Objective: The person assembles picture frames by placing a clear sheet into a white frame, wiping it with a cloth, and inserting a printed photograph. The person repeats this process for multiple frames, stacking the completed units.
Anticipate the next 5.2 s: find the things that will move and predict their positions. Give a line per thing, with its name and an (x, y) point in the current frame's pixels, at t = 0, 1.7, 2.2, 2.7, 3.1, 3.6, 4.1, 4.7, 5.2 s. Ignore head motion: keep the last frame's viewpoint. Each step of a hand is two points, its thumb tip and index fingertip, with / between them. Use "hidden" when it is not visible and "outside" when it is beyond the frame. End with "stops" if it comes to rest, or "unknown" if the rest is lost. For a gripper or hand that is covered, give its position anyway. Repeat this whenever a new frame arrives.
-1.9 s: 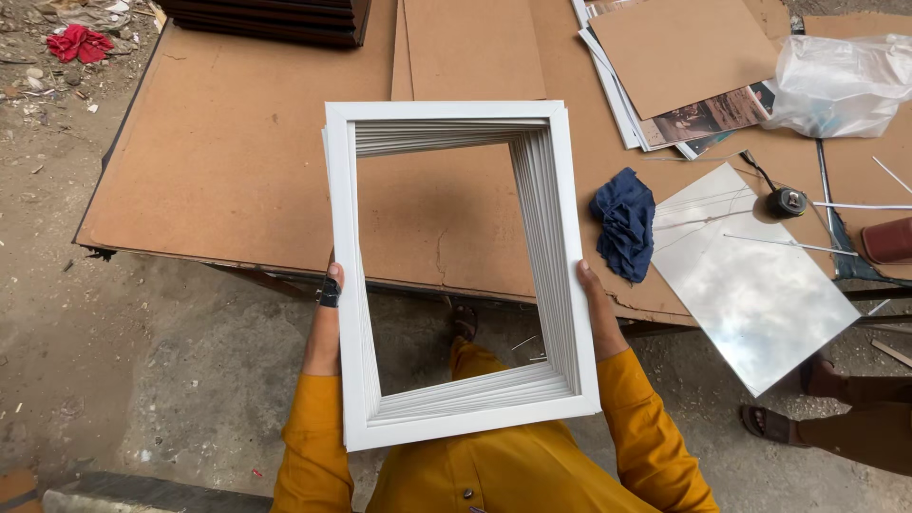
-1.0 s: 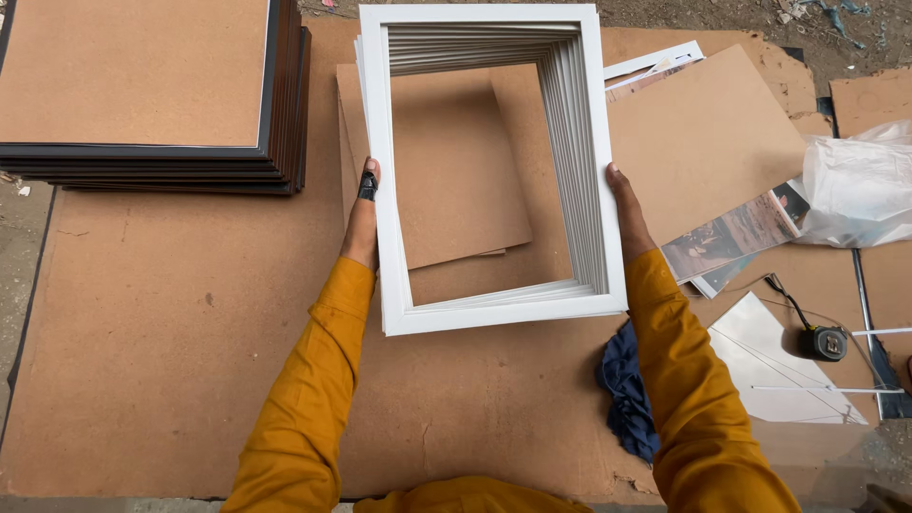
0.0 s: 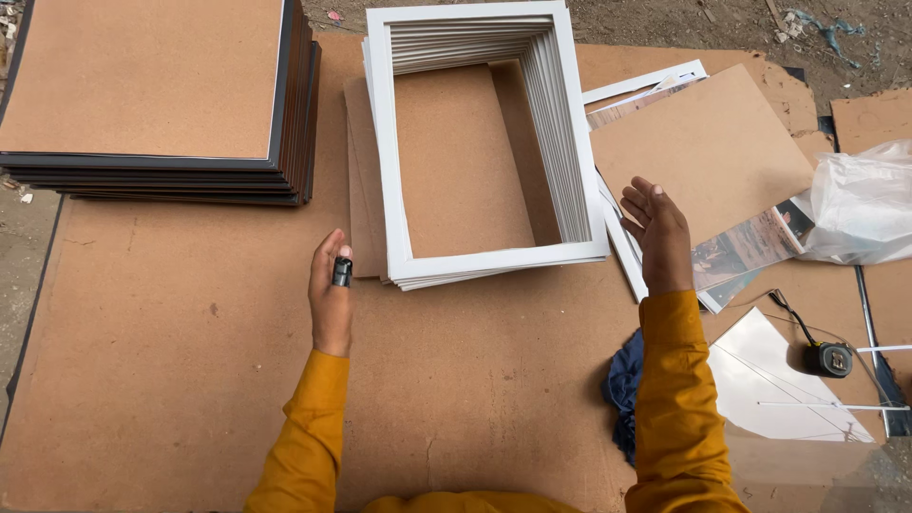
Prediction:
single white picture frame: hidden (807, 312) (445, 390) (431, 418) stops
clear sheet: (784, 420) (784, 420) (784, 420) (784, 420) (784, 420) (779, 440) (782, 444) (815, 451) outside
left hand: (343, 252)/(340, 234) (257, 486)/(256, 469) (252, 457)/(283, 426) (313, 432)/(288, 419) (340, 463)/(332, 445) (405, 458)/(402, 442) (446, 461)/(445, 446) (434, 470)/(435, 453) (430, 478)/(434, 466)
right hand: (658, 191)/(638, 183) (847, 308)/(836, 298) (606, 389)/(585, 381) (609, 404)/(614, 394) outside outside outside outside outside

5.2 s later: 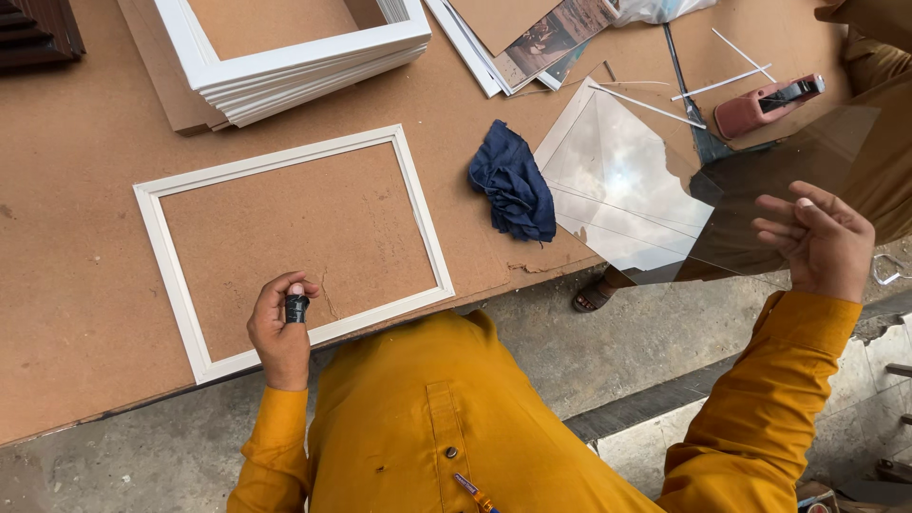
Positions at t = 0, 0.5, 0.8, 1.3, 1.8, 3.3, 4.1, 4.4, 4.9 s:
clear sheet: (741, 192) (333, 69) (224, 260) (273, 246) (262, 246) (280, 247) (295, 258) (298, 260) (312, 248)
left hand: (300, 284)/(303, 273) (149, 309)/(147, 300) (142, 302)/(142, 293) (182, 286)/(169, 274) (187, 287)/(168, 274) (193, 292)/(163, 274) (193, 307)/(155, 295) (208, 334)/(166, 315) (236, 251)/(187, 209)
right hand: (810, 206)/(798, 196) (757, 195)/(737, 178) (537, 194)/(518, 179) (428, 214)/(417, 197) (423, 218)/(412, 204) (414, 218)/(425, 248) (436, 243)/(428, 215) (431, 281)/(425, 244) (414, 235)/(409, 195)

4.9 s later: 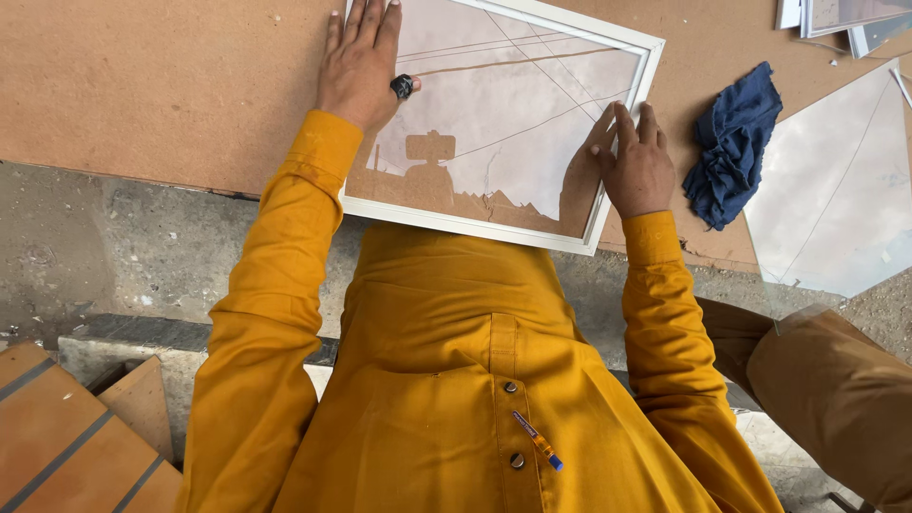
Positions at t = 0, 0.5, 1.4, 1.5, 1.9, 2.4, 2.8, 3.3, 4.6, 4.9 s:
single white picture frame: (492, 114) (492, 114) (473, 118) (466, 120) (465, 119) (467, 122) (469, 126) (468, 117) (481, 104) (476, 103)
clear sheet: (492, 114) (492, 114) (473, 118) (466, 120) (465, 119) (467, 122) (469, 126) (468, 117) (481, 104) (476, 103)
left hand: (419, 78)/(395, 0) (425, 78)/outside (346, 140)/(333, 129) (337, 138)/(330, 128) (340, 142)/(336, 130) (345, 145)/(350, 133) (348, 151)/(355, 140) (336, 200)/(340, 173) (346, 172)/(347, 156) (345, 171)/(340, 155)
right hand: (596, 149)/(621, 103) (601, 121)/(619, 104) (630, 218)/(619, 203) (630, 218)/(621, 202) (601, 221)/(614, 198) (603, 224)/(596, 210) (609, 224)/(601, 202) (608, 223)/(594, 207) (593, 211)/(590, 203) (586, 210)/(586, 210)

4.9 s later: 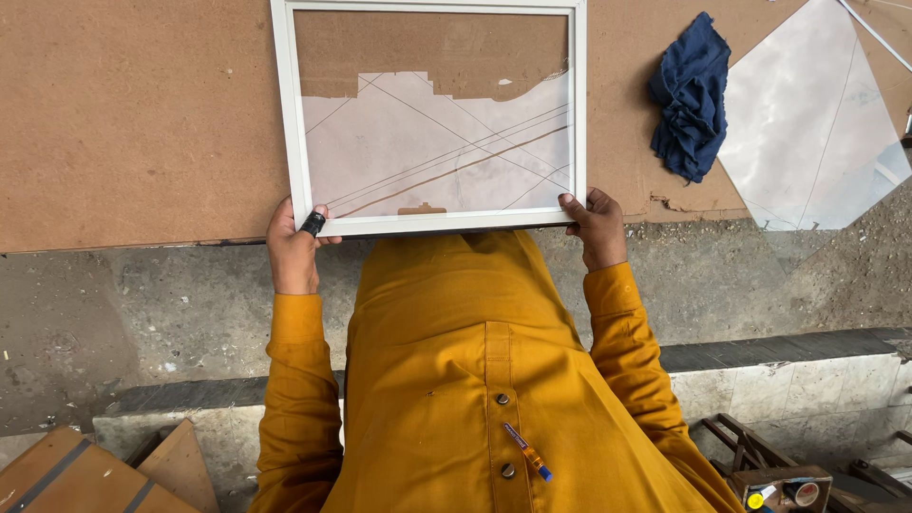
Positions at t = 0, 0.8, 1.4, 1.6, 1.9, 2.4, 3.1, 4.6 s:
single white picture frame: (435, 114) (433, 114) (448, 107) (447, 104) (445, 104) (441, 104) (429, 96) (429, 96)
clear sheet: (435, 114) (433, 114) (447, 107) (446, 105) (445, 105) (440, 105) (423, 97) (423, 97)
dark blue cloth: (690, 97) (690, 97) (690, 97) (690, 97) (690, 97) (690, 97) (690, 97) (496, 10)
left hand: (322, 205)/(315, 190) (317, 206)/(299, 193) (321, 197)/(312, 174) (325, 194)/(317, 174) (321, 189)/(319, 175) (320, 180)/(306, 173) (316, 140)/(278, 116) (323, 166)/(283, 111)
right hand: (565, 195)/(565, 194) (581, 193)/(571, 190) (578, 176)/(570, 171) (576, 170)/(569, 167) (573, 167)/(568, 165) (555, 164)/(558, 175) (542, 147)/(561, 112) (472, 77)/(483, 20)

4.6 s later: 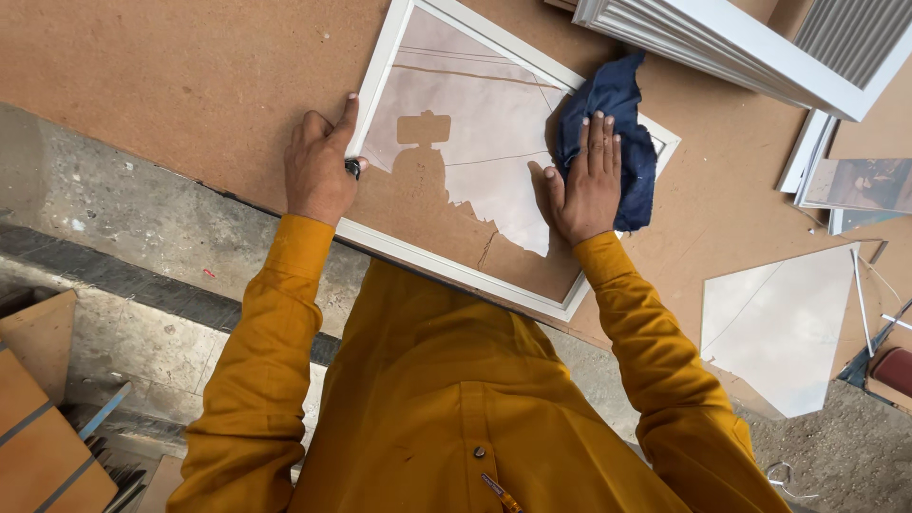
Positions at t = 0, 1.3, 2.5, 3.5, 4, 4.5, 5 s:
dark blue cloth: (610, 143) (452, 73) (467, 219) (517, 169) (451, 94) (659, 174) (446, 221)
left hand: (364, 162)/(355, 94) (357, 128)/(359, 80) (357, 121)/(358, 76) (356, 129)/(356, 78) (368, 135)/(361, 72) (373, 129)/(353, 67) (377, 127)/(361, 65)
right hand: (548, 163)/(585, 119) (402, 161)/(416, 85) (456, 299)/(442, 240) (447, 240)/(498, 201) (370, 153)/(402, 78) (571, 201)/(628, 190) (413, 300)/(411, 236)

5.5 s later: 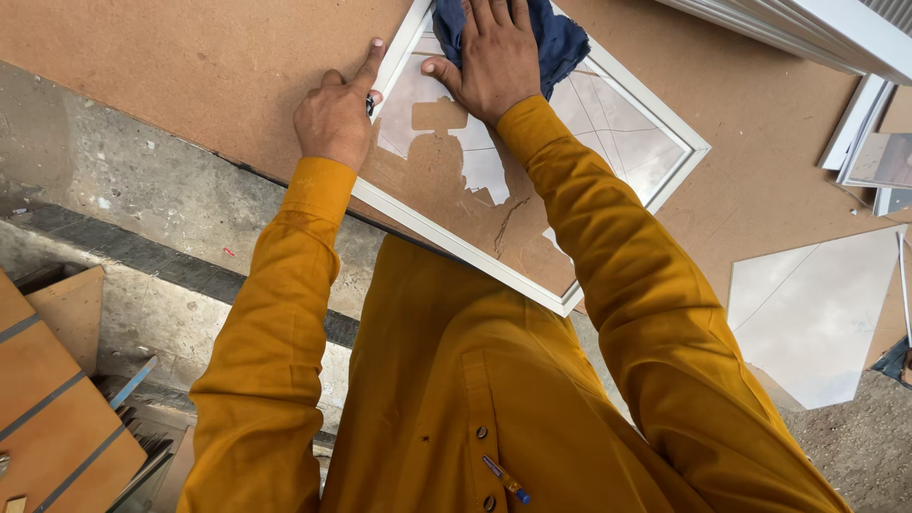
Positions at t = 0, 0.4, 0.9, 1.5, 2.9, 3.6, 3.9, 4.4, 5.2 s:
dark blue cloth: (513, 40) (690, 179) (569, 272) (546, 53) (856, 300) stops
printed photograph: (881, 160) (881, 160) (881, 160) (881, 160) (881, 160) (881, 160) (907, 155) (911, 169) outside
left hand: (378, 109)/(385, 29) (368, 81)/(381, 28) (378, 82)/(382, 23) (372, 82)/(383, 26) (389, 110)/(366, 82) (404, 178)/(400, 149) (432, 183)/(432, 159) (460, 189)/(465, 169) (491, 211)/(502, 190)
right hand: (415, 63)/outside (608, 213)/(656, 156) (550, 334)/(534, 283) (473, 88)/(501, 37) (683, 219)/(697, 209) (890, 173)/(874, 161) (889, 155)/(852, 168) (874, 182)/(853, 191) outside

